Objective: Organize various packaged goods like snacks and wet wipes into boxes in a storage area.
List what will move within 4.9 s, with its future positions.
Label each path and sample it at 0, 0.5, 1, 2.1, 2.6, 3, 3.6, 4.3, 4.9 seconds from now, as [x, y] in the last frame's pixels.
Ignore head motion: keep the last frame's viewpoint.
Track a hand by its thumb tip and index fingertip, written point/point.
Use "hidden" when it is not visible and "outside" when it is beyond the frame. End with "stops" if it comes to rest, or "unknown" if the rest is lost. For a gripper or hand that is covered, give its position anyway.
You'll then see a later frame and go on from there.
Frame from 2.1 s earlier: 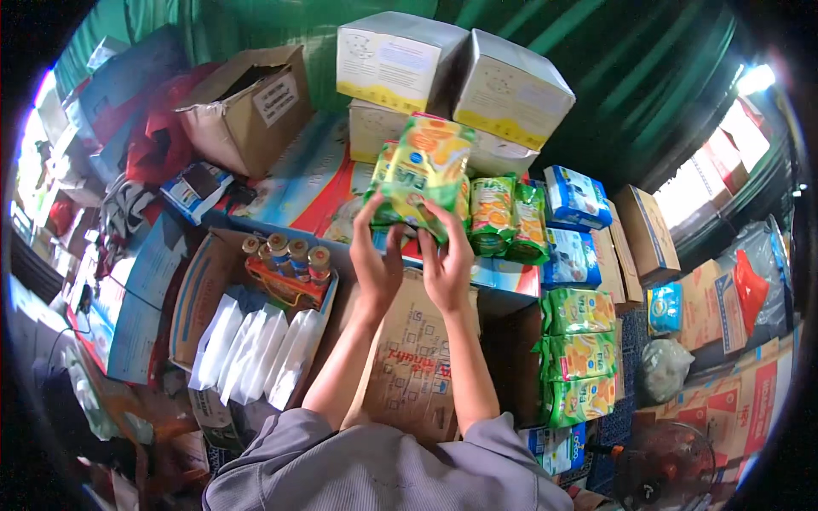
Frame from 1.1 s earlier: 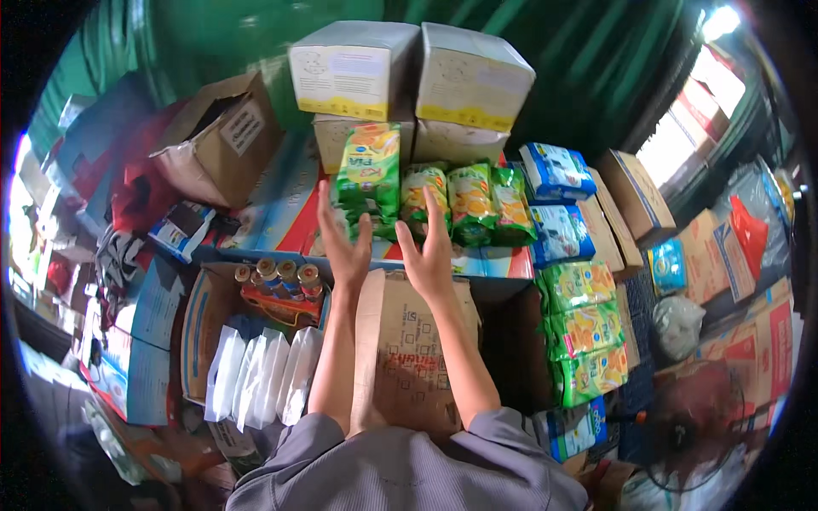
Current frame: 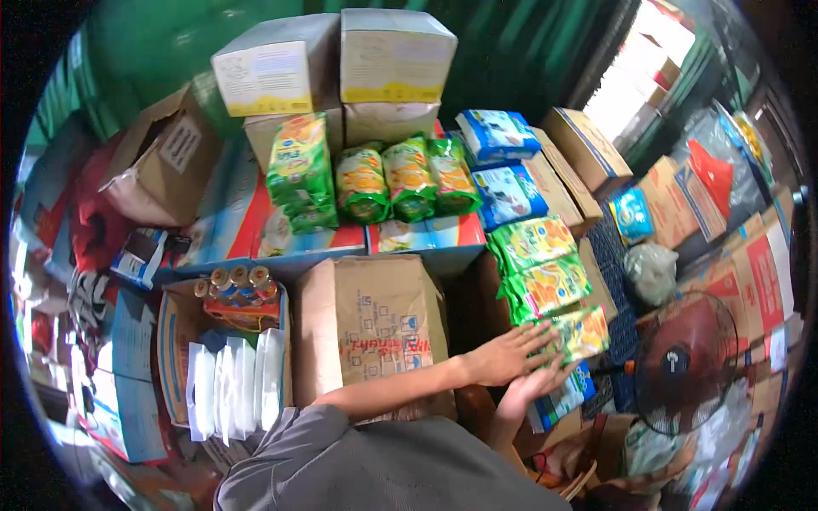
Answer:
green Pia cake pack: [573, 336] [555, 250] [288, 131] [239, 188] [264, 171] [261, 181] [261, 181] [261, 181] hidden
pair of green Pia cake packs: [541, 264] [541, 264] [541, 264] [541, 264] [541, 264] [541, 264] [545, 266] [472, 194] [272, 164]
left hand: [529, 371]/[557, 350] [481, 301]/[513, 267] [291, 184]/[254, 144] [217, 205]/[225, 206] [242, 203]/[247, 197] [257, 188]/[238, 171] [521, 241]/[512, 218] [411, 193]/[409, 181] [227, 189]/[219, 186]
right hand: [564, 354]/[580, 348] [537, 308]/[574, 288] [300, 152]/[328, 116] [240, 199]/[257, 176] [248, 222]/[245, 203] [404, 251]/[405, 229] [544, 305]/[560, 303] [496, 262]/[510, 249] [328, 160]/[332, 147]

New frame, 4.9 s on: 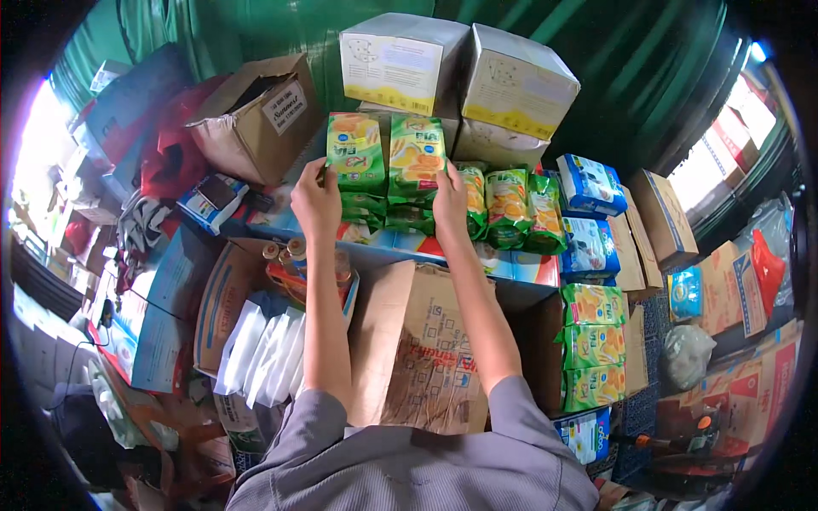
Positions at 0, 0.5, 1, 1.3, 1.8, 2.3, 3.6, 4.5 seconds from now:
green Pia cake pack: [594, 386] [594, 386] [594, 386] [593, 386] [614, 381] [615, 346] [530, 277] [530, 277]
green Pia cake pack: [594, 346] [594, 346] [594, 346] [594, 346] [594, 346] hidden [594, 346] [556, 254]
left hand: [335, 166]/[326, 161] [337, 167]/[330, 159] [533, 299]/[540, 282] [563, 397]/[560, 381] [569, 404]/[571, 382] [571, 384]/[573, 349] [572, 377]/[569, 343] [527, 297]/[531, 263]
right hand: [442, 168]/[444, 157] [443, 166]/[452, 150] [588, 368]/[613, 362] [593, 397]/[598, 395] [601, 397]/[610, 395] [607, 362]/[611, 357] [613, 353]/[623, 353] [586, 278]/[606, 262]

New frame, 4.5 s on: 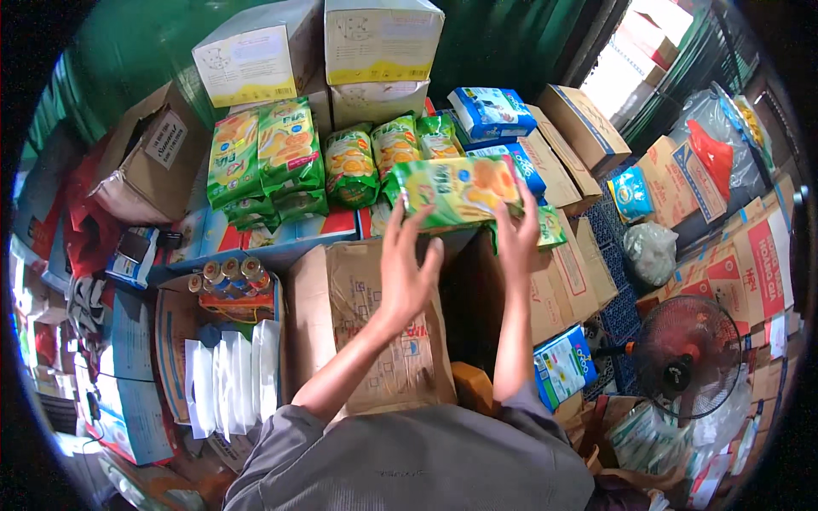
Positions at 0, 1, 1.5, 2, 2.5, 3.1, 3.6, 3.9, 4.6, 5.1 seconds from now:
green Pia cake pack: [458, 190] [442, 208] stops
green Pia cake pack: [542, 227] [531, 254] [532, 239] [441, 164] stops
white and teal Caysi wipes pack: [266, 370] [266, 370] [266, 370] [266, 370] [266, 370] [266, 370] [261, 365] [257, 363] [275, 378] [554, 324]
left hand: [437, 245]/[429, 208] [497, 300]/[486, 267] [503, 295]/[497, 241] [411, 223]/[380, 168] [406, 340]/[403, 303] [248, 390]/[239, 376] [267, 385]/[252, 365] [250, 386]/[246, 373] outside/[130, 442] [485, 409]/[499, 349]
right hand: [503, 206]/[520, 184] [562, 253]/[557, 249] [568, 256]/[573, 243] [473, 195]/[511, 162] [410, 310]/[414, 292] [309, 391]/[279, 372] [286, 352]/[250, 338] [276, 355]/[243, 311] [359, 383]/[344, 300] [568, 342]/[572, 313]

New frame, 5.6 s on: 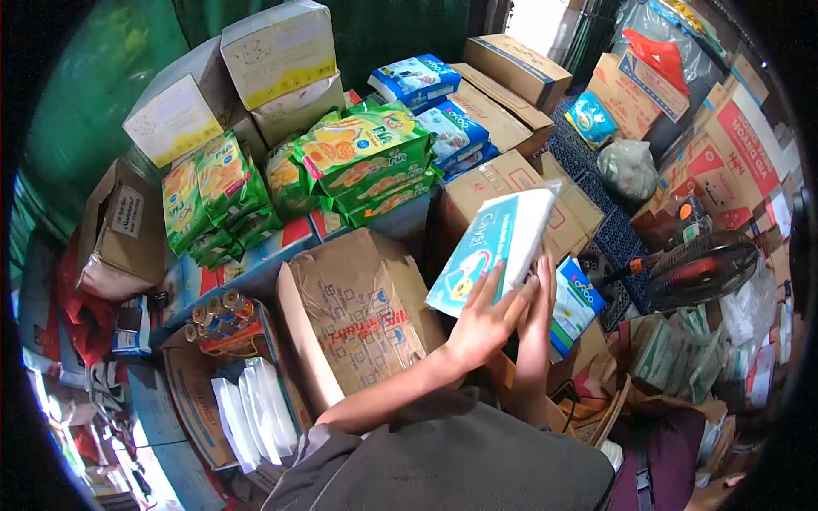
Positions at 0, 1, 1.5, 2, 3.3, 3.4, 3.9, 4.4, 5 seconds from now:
white and teal Caysi wipes pack: [496, 249] [505, 195] [504, 189] stops
white and teal Caysi wipes pack: [235, 422] [235, 422] [235, 422] [235, 422] [277, 442] [302, 441] [497, 265] [561, 261] [550, 254]
left hand: [509, 312]/[529, 279] [487, 250]/[486, 214] [435, 390]/[444, 356] [228, 427]/[209, 416] outside/[215, 505] [250, 494]/[226, 472] [400, 371]/[364, 303] [519, 297]/[506, 273] [498, 252]/[483, 217]
right hand: [544, 260]/[542, 246] [516, 205]/[549, 211] [524, 198]/[548, 201] [346, 290]/[340, 268] [340, 436]/[295, 407] [358, 447]/[312, 421] [547, 290]/[542, 255] [610, 266]/[593, 253] [585, 259]/[598, 264]

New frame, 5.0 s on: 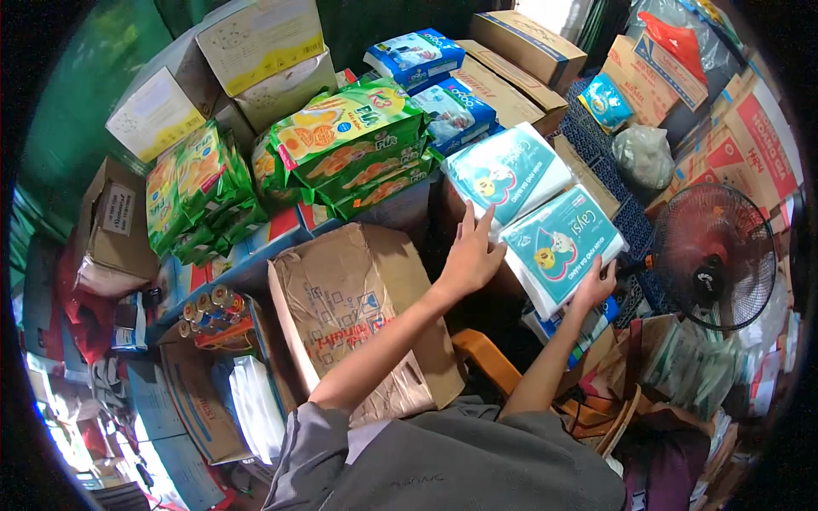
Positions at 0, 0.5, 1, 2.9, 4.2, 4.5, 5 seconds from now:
white and teal Caysi wipes pack: [251, 410] [251, 410] [251, 410] [273, 477] [526, 185] [517, 176] [506, 167]
left hand: [504, 246]/[488, 207] [501, 264]/[492, 226] [348, 353]/[338, 314] [200, 493]/[219, 475] [501, 250]/[517, 216] [501, 235]/[519, 203] [505, 262]/[512, 218]
right hand: [600, 254]/[613, 260] [583, 248]/[605, 248] [610, 249]/[623, 239] [340, 473]/[258, 432] [577, 209]/[562, 198] [552, 206]/[563, 203] [529, 207]/[544, 196]

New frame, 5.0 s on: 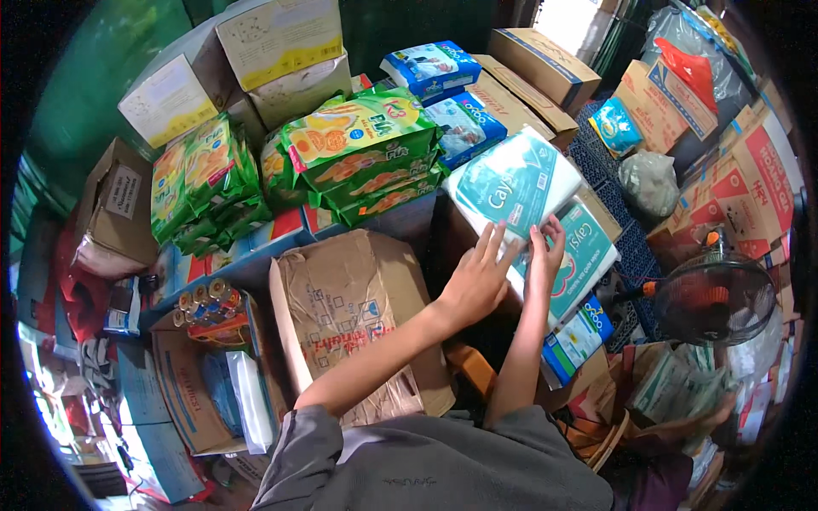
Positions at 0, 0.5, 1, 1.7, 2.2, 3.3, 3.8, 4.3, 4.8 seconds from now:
white and teal Caysi wipes pack: [251, 400] [251, 400] [251, 400] [251, 400] [263, 397] [271, 455] [354, 371] [541, 277] [576, 278]
left hand: [505, 281]/[516, 238] [410, 367]/[417, 337] [365, 375]/[369, 355] [254, 367]/[252, 353] [254, 400]/[242, 386] [207, 492]/[196, 469] [247, 475]/[237, 406] [474, 357]/[474, 315] [523, 300]/[509, 271]
right hand: [532, 227]/[548, 217] [494, 232]/[526, 201] [493, 229]/[522, 201] [492, 225]/[523, 201] [357, 305]/[350, 285] [300, 442]/[247, 384] [428, 408]/[384, 326] [606, 261]/[596, 245] [630, 295]/[624, 276]

